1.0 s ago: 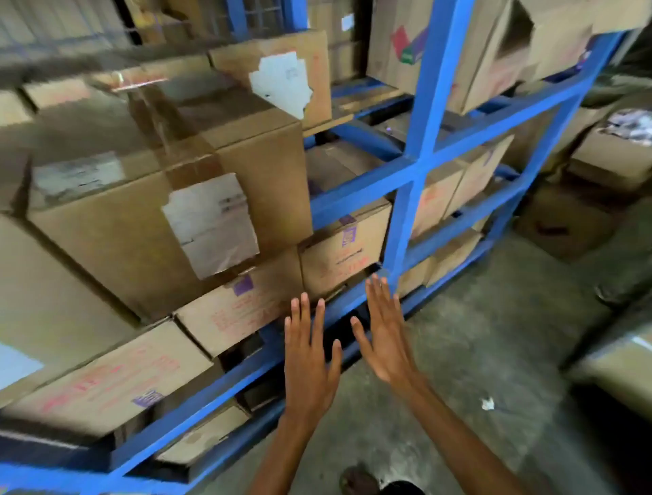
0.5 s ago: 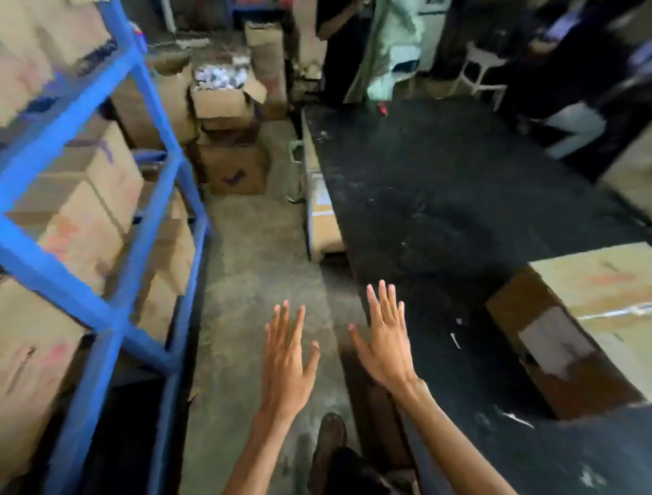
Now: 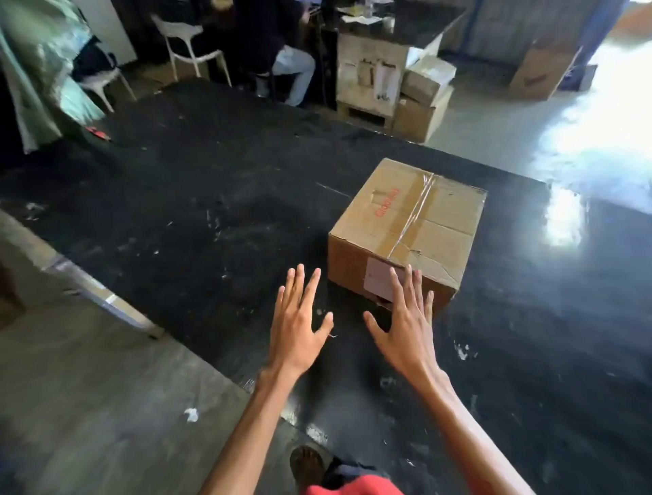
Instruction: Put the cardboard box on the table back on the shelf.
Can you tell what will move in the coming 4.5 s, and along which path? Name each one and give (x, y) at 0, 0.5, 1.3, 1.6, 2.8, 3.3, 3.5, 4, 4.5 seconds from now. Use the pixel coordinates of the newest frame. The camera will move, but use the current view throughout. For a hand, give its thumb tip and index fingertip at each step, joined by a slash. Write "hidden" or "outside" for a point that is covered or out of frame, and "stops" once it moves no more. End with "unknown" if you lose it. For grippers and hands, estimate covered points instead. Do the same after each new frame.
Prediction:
taped Glodway cardboard box with white label: (406, 233) (406, 233) (399, 244) (397, 245) (149, 254) outside hidden hidden hidden
left hand: (328, 311)/(315, 267) (364, 272)/(360, 217) (360, 278)/(330, 232) (355, 286)/(347, 268) (88, 272)/outside unknown
right hand: (367, 309)/(396, 266) (404, 285)/(446, 246) (423, 296)/(473, 272) (413, 307)/(441, 296) (185, 238)/(227, 155) outside unknown

